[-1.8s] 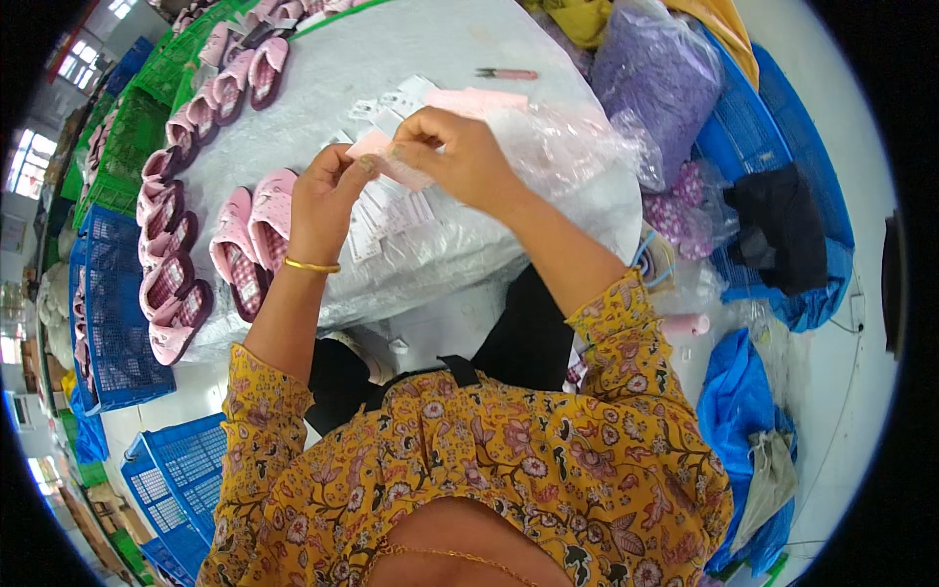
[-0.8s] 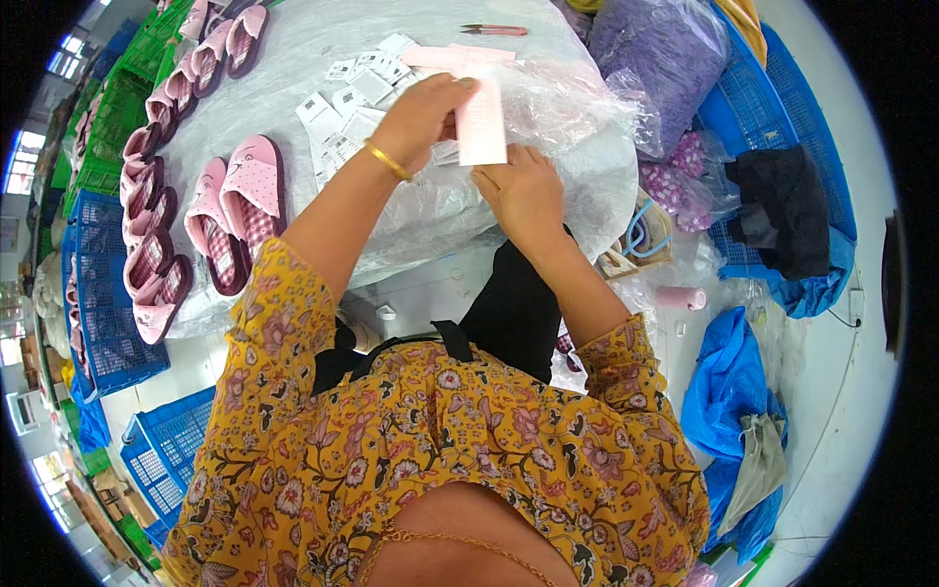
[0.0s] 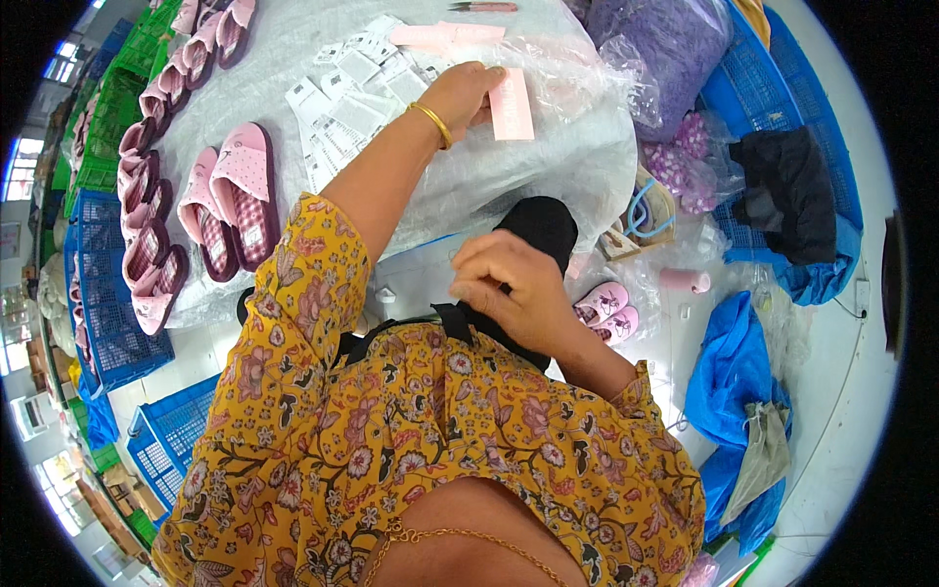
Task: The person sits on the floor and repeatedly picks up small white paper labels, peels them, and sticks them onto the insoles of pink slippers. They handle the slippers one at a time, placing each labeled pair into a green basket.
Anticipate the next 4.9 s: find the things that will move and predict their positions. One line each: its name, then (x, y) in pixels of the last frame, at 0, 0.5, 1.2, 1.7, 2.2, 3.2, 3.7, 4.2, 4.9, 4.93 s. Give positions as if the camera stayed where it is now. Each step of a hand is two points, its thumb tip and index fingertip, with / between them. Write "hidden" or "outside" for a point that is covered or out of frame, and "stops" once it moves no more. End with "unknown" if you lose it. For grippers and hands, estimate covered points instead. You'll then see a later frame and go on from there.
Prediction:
pink paper hang tag: (511, 106) (410, 193) (443, 299) (440, 307) (428, 314) (413, 253) (408, 265) (415, 281) hidden hidden
white printed label: hidden hidden hidden hidden hidden hidden (324, 189) (324, 189) (310, 199) (310, 208)
thin plastic tag fastener: hidden (508, 193) (461, 245) (450, 245) (448, 242) (416, 243) hidden hidden (416, 227) (414, 227)
left hand: (500, 69)/(505, 82) (394, 133)/(425, 149) (451, 263)/(447, 275) (449, 278)/(441, 287) (437, 284)/(432, 294) (406, 261)/(410, 249) (395, 256)/(395, 251) (334, 205)/(320, 177) (315, 227)/(313, 218) (314, 235)/(312, 227)
right hand: (462, 281)/(470, 277) (523, 222)/(522, 225) (478, 222)/(465, 216) (462, 223)/(455, 222) (459, 198)/(457, 190) (423, 248)/(428, 231) (427, 261)/(437, 241) (413, 255)/(415, 248) (417, 241)/(421, 238) (413, 238)/(417, 236)

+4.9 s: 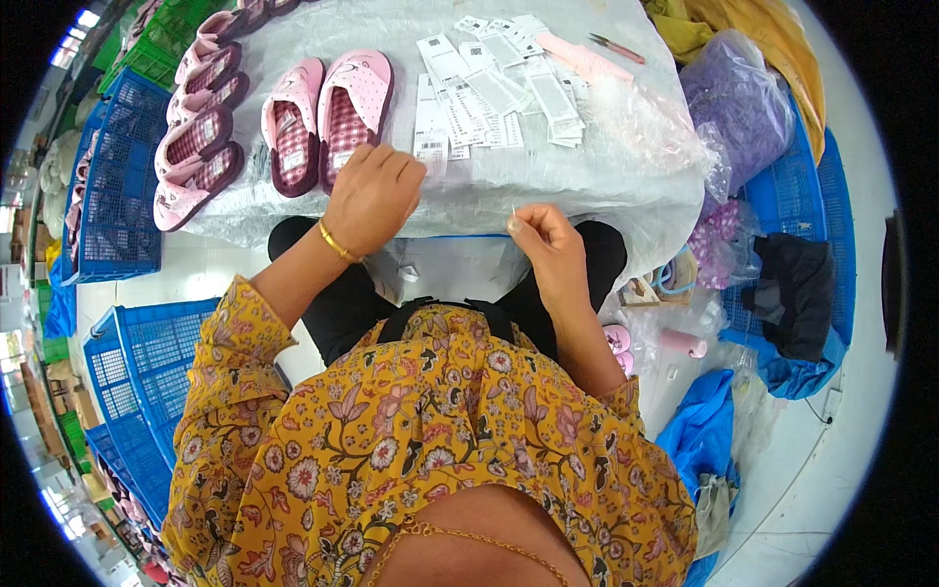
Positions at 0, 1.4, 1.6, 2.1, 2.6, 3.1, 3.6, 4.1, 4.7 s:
pink paper hang tag: hidden hidden hidden hidden (477, 281) (475, 270) (474, 260) (472, 251) hidden
white printed label: (430, 156) (421, 251) (431, 233) (434, 245) (442, 225) (461, 246) (449, 274) (481, 219) (495, 223)
thin plastic tag fastener: (514, 213) (432, 200) (438, 207) (450, 223) (460, 237) hidden hidden hidden hidden
left hand: (414, 184)/(417, 175) (433, 238)/(440, 220) (433, 233)/(437, 214) (444, 217)/(446, 219) (441, 215)/(437, 211) (446, 237)/(443, 232) (446, 229)/(440, 229) (463, 90)/(453, 73) (459, 73)/(447, 74)
right hand: (510, 223)/(511, 222) (451, 228)/(457, 219) (457, 225)/(464, 216) (470, 215)/(474, 209) (466, 230)/(478, 204) (471, 235)/(469, 222) (470, 242)/(476, 229) (490, 226)/(494, 216) (503, 229)/(508, 220)

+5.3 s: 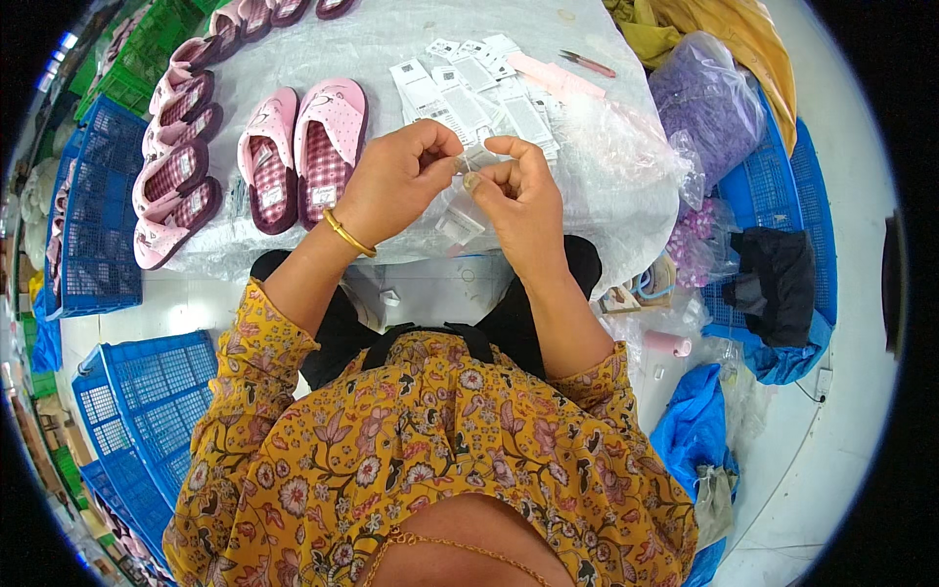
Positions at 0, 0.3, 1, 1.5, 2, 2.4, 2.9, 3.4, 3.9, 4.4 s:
white printed label: (461, 225) (470, 232) (481, 230) (487, 229) (493, 247) (478, 250) (468, 252) (466, 251) (465, 251) (442, 261)
white label with QR code: (477, 160) (479, 172) (477, 211) hidden hidden hidden hidden hidden hidden hidden
small white QR tag: (442, 48) (442, 48) (442, 48) (442, 48) (432, 43) (440, 46) (485, 145) (453, 117) (474, 148) hidden
left hand: (452, 165)/(451, 156) (456, 176)/(455, 165) (466, 198)/(466, 190) (435, 55)/(443, 34) (428, 49)/(413, 44) (434, 53)/(416, 57) (464, 151)/(459, 136) (441, 116)/(427, 113) (455, 154)/(449, 146) (430, 188)/(425, 185)
right hand: (471, 181)/(490, 151) (473, 188)/(484, 166) (478, 207)/(484, 188) (499, 202)/(499, 195) (499, 212)/(499, 204) (495, 219)/(496, 209) (481, 167)/(498, 138) (475, 158)/(492, 131) (465, 158)/(476, 140) (456, 229)/(464, 211)

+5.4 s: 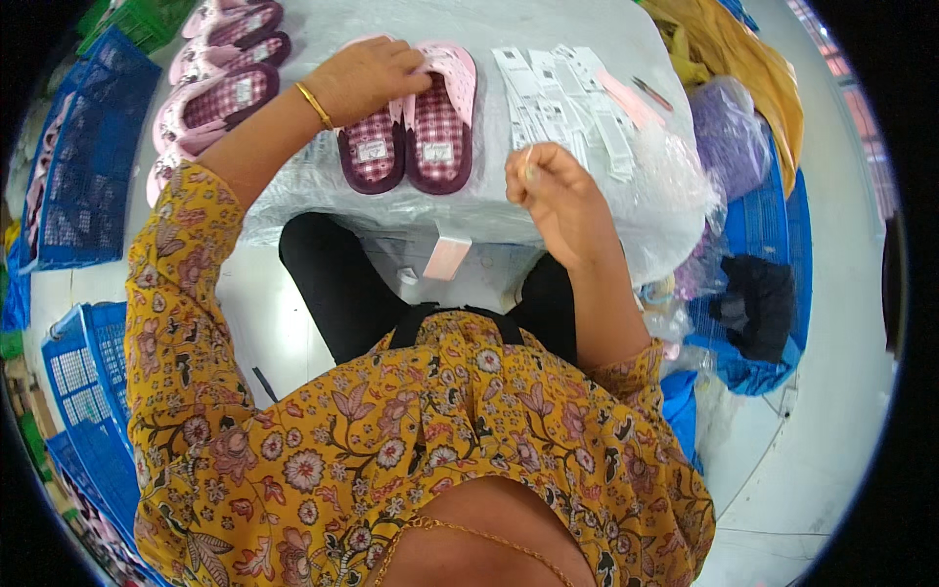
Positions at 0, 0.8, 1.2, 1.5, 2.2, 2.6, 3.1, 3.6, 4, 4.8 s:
pink paper hang tag: (446, 258) (500, 250) (507, 242) (496, 246) (501, 239) (512, 228) (499, 235) (500, 239) (499, 242) (497, 250)
white printed label: hidden (473, 230) (477, 230) (468, 227) (474, 224) (492, 241) (478, 245) (481, 249) stops
pink slipper with plaid insole: (371, 129) (413, 131) (414, 134) (413, 132) (414, 136) (414, 136) (412, 134) stops
pink slipper with plaid insole: (442, 116) (470, 104) (464, 105) (465, 103) (467, 102) (469, 94) stops
left hand: (397, 87)/(420, 81) (454, 105)/(450, 101) (442, 120)/(451, 114) (444, 120)/(455, 114) (448, 108)/(456, 101) (444, 87)/(450, 75) (405, 124)/(413, 113) (403, 126)/(433, 112) stops
right hand: (526, 172)/(518, 169) (476, 135)/(484, 118) (473, 148)/(478, 125) (473, 148)/(477, 128) (470, 131)/(483, 115) (462, 103)/(463, 96) (440, 134)/(444, 119) (449, 145)/(452, 123) (445, 142)/(447, 119) (442, 137)/(443, 116)

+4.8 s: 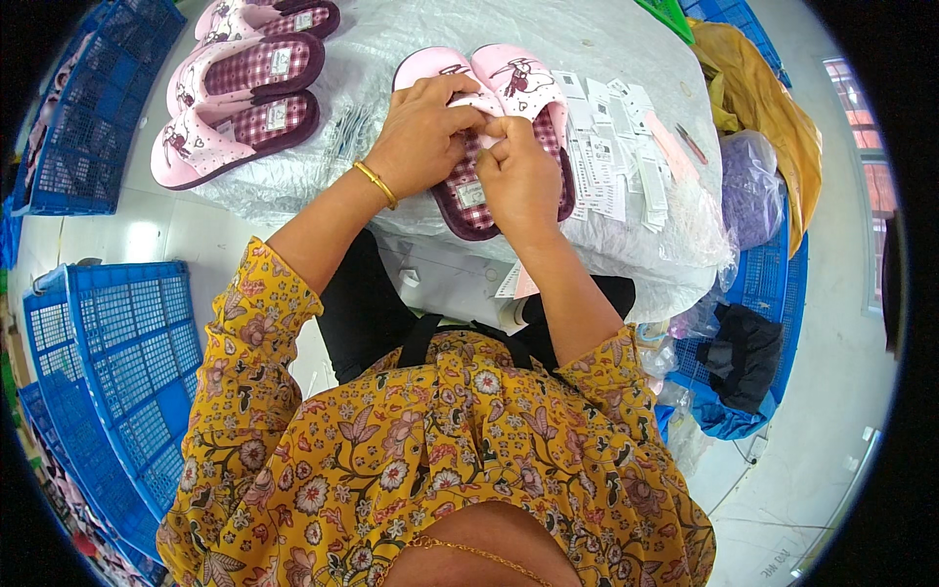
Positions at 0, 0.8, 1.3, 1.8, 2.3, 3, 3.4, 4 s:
pink paper hang tag: (525, 283) (527, 275) (525, 270) (524, 266) (533, 269) (535, 245) (556, 229) (545, 198)
white printed label: (509, 283) hidden hidden hidden (508, 274) (510, 242) (535, 235) hidden
pink slipper with plaid insole: (452, 144) (453, 138) (456, 136) (452, 137) (463, 153) (482, 166) (483, 165) (473, 141)
left hand: (453, 136)/(481, 125) (476, 139)/(483, 124) (484, 136)/(490, 124) (471, 133)/(482, 120) (462, 110)/(473, 99) (477, 108)/(477, 95) (482, 108)/(478, 95) (527, 144)/(535, 140)
right hand: (489, 154)/(495, 133) (497, 142)/(501, 124) (500, 138)/(501, 118) (484, 140)/(490, 103) (560, 179)/(569, 162) (533, 236)/(542, 214) (562, 205)/(560, 190) (550, 169)/(559, 162)

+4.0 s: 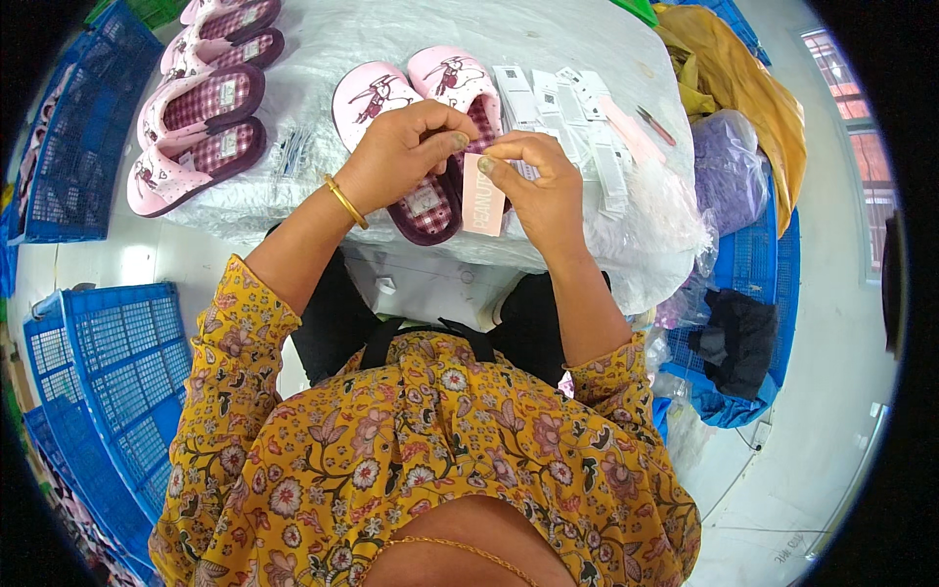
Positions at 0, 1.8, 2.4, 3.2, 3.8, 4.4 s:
pink paper hang tag: (483, 195) (488, 205) (488, 200) (522, 182) (488, 150) (434, 176)
white printed label: hidden hidden (463, 212) (490, 176) (465, 188) (408, 140)
left hand: (460, 143)/(469, 138) (463, 161)/(472, 147) (448, 148)/(451, 135) (467, 182)/(483, 192) (431, 155)/(450, 156) (422, 184)/(439, 177)
right hand: (486, 165)/(494, 157) (483, 169)/(488, 160) (489, 153)/(493, 151) (506, 142)/(501, 139) (504, 94)/(493, 102) (507, 134)/(506, 119)

